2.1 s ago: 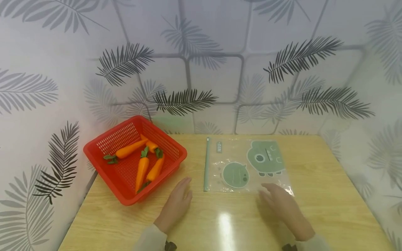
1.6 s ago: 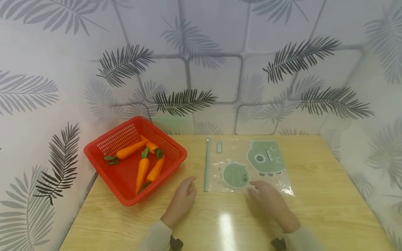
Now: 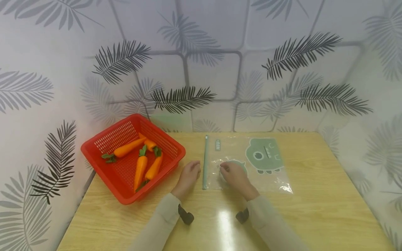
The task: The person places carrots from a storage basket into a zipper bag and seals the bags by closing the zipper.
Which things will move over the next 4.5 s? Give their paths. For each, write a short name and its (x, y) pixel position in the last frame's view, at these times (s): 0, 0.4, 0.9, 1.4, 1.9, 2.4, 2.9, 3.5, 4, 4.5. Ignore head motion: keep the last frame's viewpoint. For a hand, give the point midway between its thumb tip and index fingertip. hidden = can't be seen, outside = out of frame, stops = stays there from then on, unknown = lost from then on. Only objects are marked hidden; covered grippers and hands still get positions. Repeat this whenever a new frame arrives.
left hand: (201, 160) (201, 156) (202, 156) (205, 157) (209, 162) (210, 162) (210, 160) (212, 163) (212, 163) (209, 164)
right hand: (220, 163) (216, 159) (212, 159) (210, 160) (209, 161) (210, 161) (213, 161) (215, 157) (217, 159) (224, 153)

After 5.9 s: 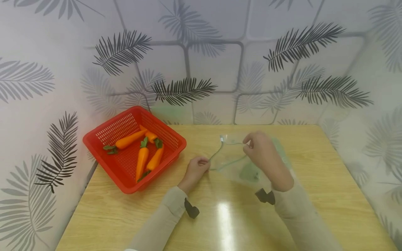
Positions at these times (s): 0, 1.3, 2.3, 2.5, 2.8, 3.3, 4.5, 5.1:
clear zipper bag with green cartoon print: (252, 165) (258, 171) stops
left hand: (210, 160) (213, 167) (211, 160) (211, 160) (212, 160) (207, 159) (158, 156) (158, 157)
right hand: (243, 144) (243, 143) (231, 148) stops

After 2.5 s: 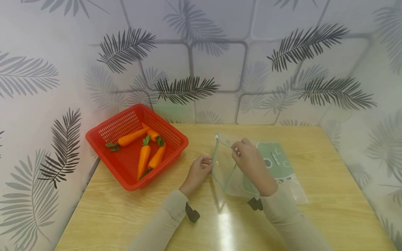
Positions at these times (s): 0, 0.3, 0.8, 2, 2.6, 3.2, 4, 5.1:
orange toy carrot with green leaves: (157, 157) (157, 157) (157, 157) (157, 157) (157, 157) (158, 156) (156, 155) (174, 144)
left hand: (213, 159) (214, 160) (209, 158) (160, 154) (160, 155) (159, 157) (157, 154) (170, 145)

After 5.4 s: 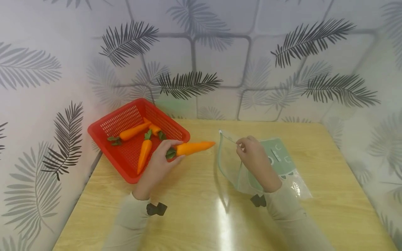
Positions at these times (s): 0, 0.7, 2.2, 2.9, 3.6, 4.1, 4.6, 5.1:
orange toy carrot with green leaves: (192, 148) (216, 164) (237, 172) (237, 170) (233, 163) (232, 160) (232, 164) (241, 161)
left hand: (186, 148) (209, 162) (231, 167) (229, 164) (225, 160) (223, 157) (224, 156) (213, 153)

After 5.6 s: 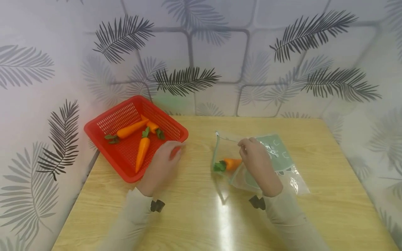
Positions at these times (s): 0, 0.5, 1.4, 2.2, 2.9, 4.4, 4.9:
orange toy carrot with green leaves: (143, 151) (143, 151) (143, 151) (143, 150) (142, 151) (142, 138) (147, 135)
left hand: (186, 147) (155, 143) (150, 153) (148, 147) (148, 143) (148, 137) (153, 130)

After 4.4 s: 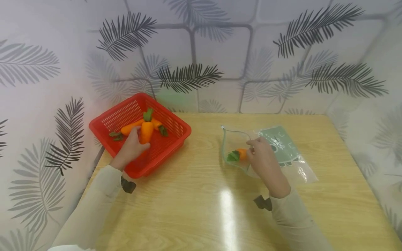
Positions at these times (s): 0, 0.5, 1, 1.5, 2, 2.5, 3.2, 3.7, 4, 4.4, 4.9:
orange toy carrot with green leaves: (146, 135) (150, 131) (161, 132) (183, 137) (199, 143) (212, 138) (225, 135) (231, 133) (233, 135) (236, 135) (243, 140)
left hand: (151, 134) (156, 127) (166, 128) (183, 133) (197, 135) (207, 134) (220, 133) (226, 133) (228, 135) (232, 136) (233, 135)
right hand: (246, 145) (248, 145) (249, 144) (251, 143) stops

